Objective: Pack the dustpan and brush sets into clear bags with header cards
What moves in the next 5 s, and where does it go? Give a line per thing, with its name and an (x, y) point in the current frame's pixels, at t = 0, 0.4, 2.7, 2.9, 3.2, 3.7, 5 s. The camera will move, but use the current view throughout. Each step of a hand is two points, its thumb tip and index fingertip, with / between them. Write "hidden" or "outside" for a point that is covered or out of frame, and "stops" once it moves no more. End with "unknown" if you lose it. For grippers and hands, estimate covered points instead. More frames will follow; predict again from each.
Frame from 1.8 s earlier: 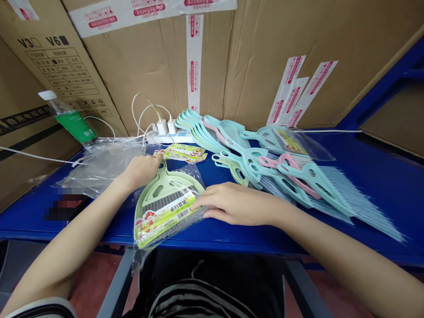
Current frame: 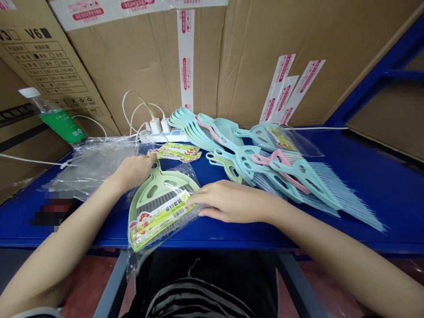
green dustpan and brush set in clear bag: (161, 203) (161, 203) (162, 203) (161, 203) (162, 203) (162, 203) (179, 196)
right hand: (201, 214)/(188, 209) (201, 214)/(188, 208) (203, 215)/(189, 207) (202, 214)/(189, 207) (203, 214)/(190, 208) (201, 211)/(196, 210) (216, 211)/(224, 213)

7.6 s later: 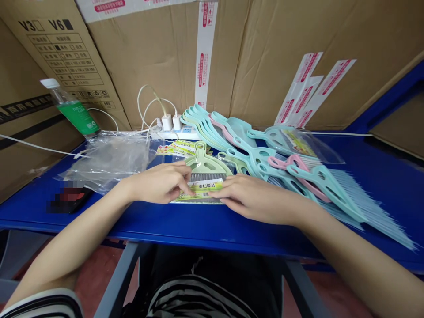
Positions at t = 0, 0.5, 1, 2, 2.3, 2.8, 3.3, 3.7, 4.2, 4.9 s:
left hand: (179, 189)/(192, 202) (183, 196)/(192, 201) (175, 195)/(177, 201) (185, 192)/(168, 196) (184, 190)/(180, 195) (179, 193)/(201, 203) (177, 188)/(183, 203) (177, 188)/(177, 200) stops
right hand: (221, 198)/(211, 206) (225, 196)/(213, 204) (238, 195)/(232, 206) (234, 192)/(226, 198) (216, 199)/(209, 203) (217, 201)/(207, 205) (224, 193)/(232, 207) (228, 190)/(238, 203) stops

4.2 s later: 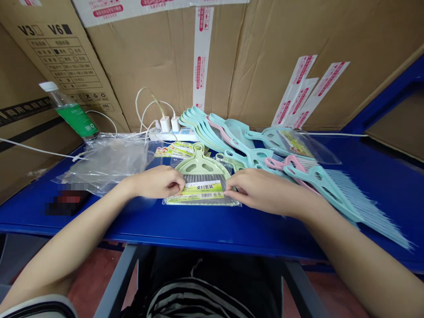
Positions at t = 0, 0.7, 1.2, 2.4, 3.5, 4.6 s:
right hand: (227, 191)/(236, 202) (227, 191)/(236, 202) (226, 193)/(230, 197) (228, 196)/(228, 194) (231, 200)/(224, 194) (231, 199)/(225, 194)

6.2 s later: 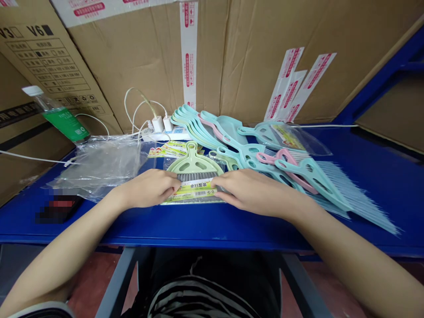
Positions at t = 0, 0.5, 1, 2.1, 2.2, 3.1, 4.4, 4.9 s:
left hand: (171, 188)/(167, 199) (171, 187)/(166, 199) (171, 188)/(167, 199) (171, 188)/(166, 199) (172, 188)/(166, 198) (175, 188)/(166, 197) (180, 190)/(168, 198) (178, 194)/(195, 200)
right hand: (216, 193)/(217, 195) (217, 191)/(220, 197) (217, 191)/(219, 197) (221, 197)/(216, 191) (221, 197)/(216, 191) (222, 199)/(215, 192) (212, 186)/(212, 189) (210, 197)/(208, 201)

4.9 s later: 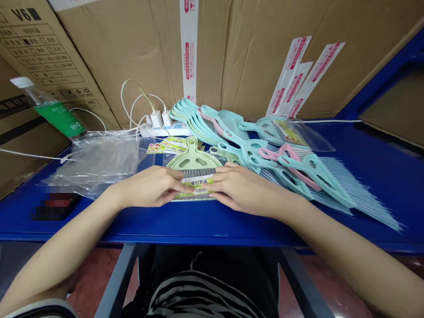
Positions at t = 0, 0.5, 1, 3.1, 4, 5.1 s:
green dustpan and brush set in clear bag: (193, 173) (193, 174) (184, 166) hidden (284, 125) (284, 125)
light blue hand brush: (327, 179) (327, 179) (327, 179) (327, 179) (327, 179) (341, 174)
left hand: (178, 191)/(195, 197) (177, 196)/(174, 193) (176, 191)/(168, 188) (181, 160)/(182, 163) (185, 171)/(186, 173) (224, 131)/(230, 139)
right hand: (211, 194)/(208, 198) (220, 181)/(206, 159) (205, 168)/(204, 144) unknown

